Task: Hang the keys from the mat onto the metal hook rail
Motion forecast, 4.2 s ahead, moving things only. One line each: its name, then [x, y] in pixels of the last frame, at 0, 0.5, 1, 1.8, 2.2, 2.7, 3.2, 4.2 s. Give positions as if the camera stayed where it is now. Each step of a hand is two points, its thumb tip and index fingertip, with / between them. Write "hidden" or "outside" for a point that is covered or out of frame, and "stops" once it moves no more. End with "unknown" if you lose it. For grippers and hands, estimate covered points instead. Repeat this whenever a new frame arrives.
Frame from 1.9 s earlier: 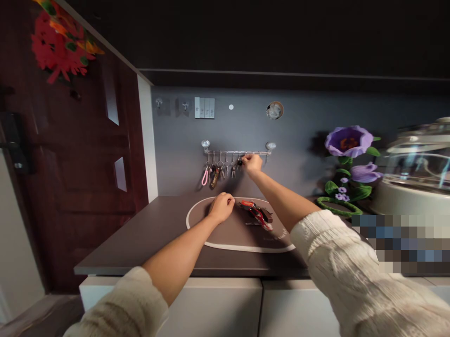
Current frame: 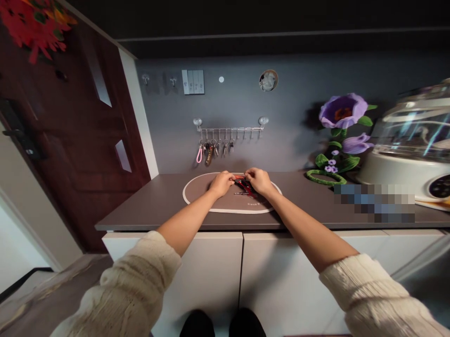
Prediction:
keys with red cord: [245, 185] [245, 186] [243, 184] [236, 181] [232, 178] [235, 179] [241, 175] [241, 145]
left hand: [234, 182]/[236, 180] [239, 184]/[244, 181] [238, 181]/[241, 182] [236, 171]/[237, 173] [235, 167]/[236, 168] [237, 167]/[237, 168] [240, 168]/[239, 169] [231, 171]/[232, 176]
right hand: [246, 174]/[244, 175] [248, 176]/[244, 175] [247, 176]/[244, 177] [241, 175]/[238, 175] [238, 175]/[236, 175] [239, 173]/[238, 175] [244, 164]/[243, 165] [241, 133]/[241, 134]

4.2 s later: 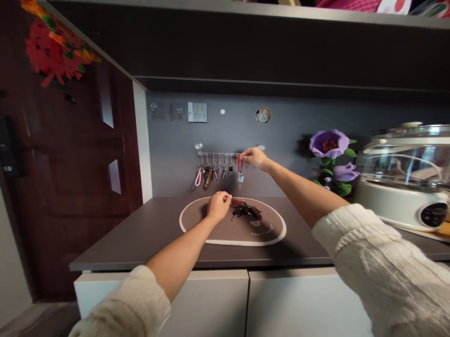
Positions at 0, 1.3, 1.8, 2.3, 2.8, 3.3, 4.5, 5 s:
black key bunch with leather tag: [242, 212] [242, 212] [242, 212] [242, 212] [238, 210] [238, 210] [241, 200] [238, 201]
left hand: [230, 196]/[231, 201] [229, 195]/[230, 201] [228, 197]/[229, 201] [231, 202]/[232, 204] [234, 204]/[235, 206] [235, 205]/[237, 206] [235, 197]/[236, 200] [231, 190]/[232, 194]
right hand: [239, 158]/[240, 160] [239, 163]/[238, 161] [239, 165]/[238, 159] [239, 184]/[238, 184] [243, 206]/[242, 205] [241, 204]/[241, 204] [242, 190]/[243, 193] [240, 194]/[240, 191]

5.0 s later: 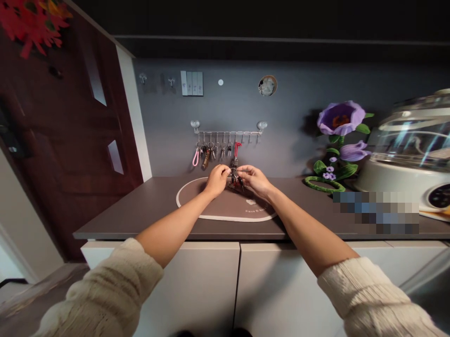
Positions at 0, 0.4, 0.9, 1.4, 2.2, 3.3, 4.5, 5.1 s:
black key bunch with leather tag: [235, 180] [234, 179] [236, 177] [250, 160] hidden hidden [243, 155] [243, 155]
left hand: [229, 170]/[230, 174] [229, 168]/[231, 173] [229, 169]/[230, 174] [227, 173]/[229, 178] [228, 174]/[229, 179] [227, 175]/[228, 180] [231, 183]/[233, 183] [232, 183]/[234, 183]
right hand: [238, 173]/[238, 170] [237, 172]/[236, 172] [240, 169]/[240, 171] [250, 148]/[251, 152] unknown

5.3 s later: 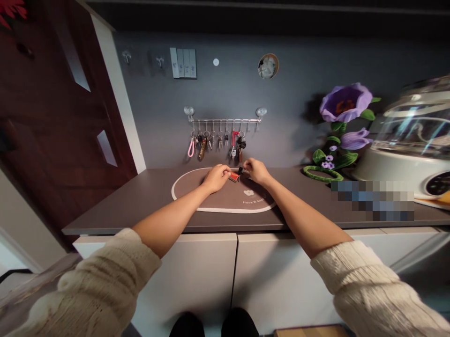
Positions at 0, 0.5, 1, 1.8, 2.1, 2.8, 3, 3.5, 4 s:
black keys with thin strap: [241, 171] [240, 166] [234, 172] [236, 164] [249, 150] [251, 138] [251, 139] [251, 142] [246, 141]
right hand: [246, 166]/[244, 168] [244, 157]/[242, 160] [236, 161]/[236, 163] [240, 160]/[241, 162] [250, 143]/[252, 148] [253, 130]/[253, 131] [252, 133]/[252, 134] [254, 138]/[253, 139] unknown

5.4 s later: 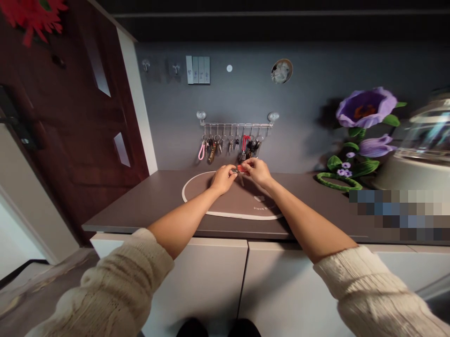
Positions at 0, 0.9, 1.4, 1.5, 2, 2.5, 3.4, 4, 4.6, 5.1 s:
key with red tag: [240, 170] [237, 174] [233, 175] [234, 174] [235, 172] [248, 162] [271, 143] stops
left hand: [235, 174]/[236, 169] [235, 167]/[235, 171] [232, 166]/[233, 170] [232, 166]/[233, 170] [233, 166]/[233, 168] [237, 168]/[236, 169] [237, 173]/[237, 176] [236, 174]/[237, 175] [228, 182]/[213, 148] [218, 204]/[203, 162]
right hand: [243, 165]/[242, 165] [243, 165]/[243, 165] [234, 179]/[235, 168] [235, 178]/[236, 168] [236, 168]/[237, 170] [248, 158]/[249, 160] [272, 137]/[273, 137] [271, 146]/[272, 147] [254, 170]/[269, 145] [251, 195]/[269, 162]

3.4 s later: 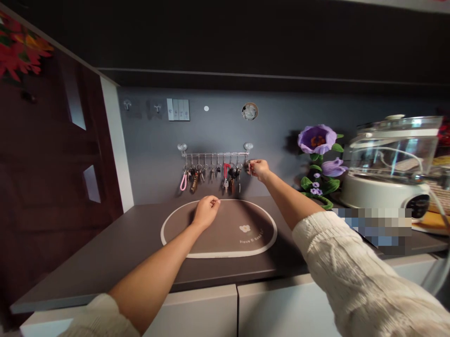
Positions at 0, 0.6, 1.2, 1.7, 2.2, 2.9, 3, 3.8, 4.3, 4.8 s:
keys with pink loop: [184, 182] [184, 182] [184, 182] [184, 182] [184, 182] [191, 171] [190, 170] [203, 211] [196, 217] [196, 217]
keys with brown strap: [194, 183] [194, 183] [194, 183] [194, 183] [194, 183] [197, 171] [196, 171] [191, 220] [200, 226] [200, 226]
small bunch of metal keys: [202, 175] [202, 175] [202, 175] [202, 175] [202, 175] [203, 176] [202, 177] [192, 169] [192, 169] [196, 158]
silver key on ring: [212, 174] [212, 174] [212, 174] [212, 174] [212, 174] [212, 174] [212, 174] [212, 174] [213, 173] [214, 161]
small black-headed key: [219, 170] [219, 170] [219, 170] [219, 170] [219, 170] [219, 170] [219, 170] [219, 170] [217, 170] [219, 156]
keys with red cord: [226, 177] [226, 177] [226, 177] [226, 177] [226, 177] [226, 177] [226, 177] [226, 177] [223, 169] [223, 156]
black key bunch with leather tag: [233, 177] [233, 177] [233, 177] [233, 177] [233, 177] [233, 171] [235, 171] [233, 207] [237, 211] [242, 215]
black keys with thin strap: [238, 174] [238, 174] [238, 174] [238, 174] [238, 174] [239, 169] [241, 169] [239, 207] stops
key with red tag: [249, 168] [247, 172] [245, 171] [245, 171] [245, 171] [244, 168] [245, 167] [230, 200] [224, 203] [224, 203]
left hand: [219, 201]/[220, 205] [218, 202]/[219, 203] [209, 216]/[192, 180] [200, 243]/[182, 196] [189, 185]/[170, 172] [206, 168]/[195, 168] [204, 168]/[193, 167] [209, 206]/[207, 199] [200, 169]/[197, 171] [202, 164]/[200, 163]
right hand: [249, 163]/[249, 164] [249, 171]/[250, 172] [234, 200]/[246, 173] [233, 228]/[246, 190] [241, 180]/[256, 167] [231, 167]/[244, 165] [234, 165]/[245, 164] [227, 202]/[229, 194] [212, 170]/[217, 172] [216, 155]/[219, 158]

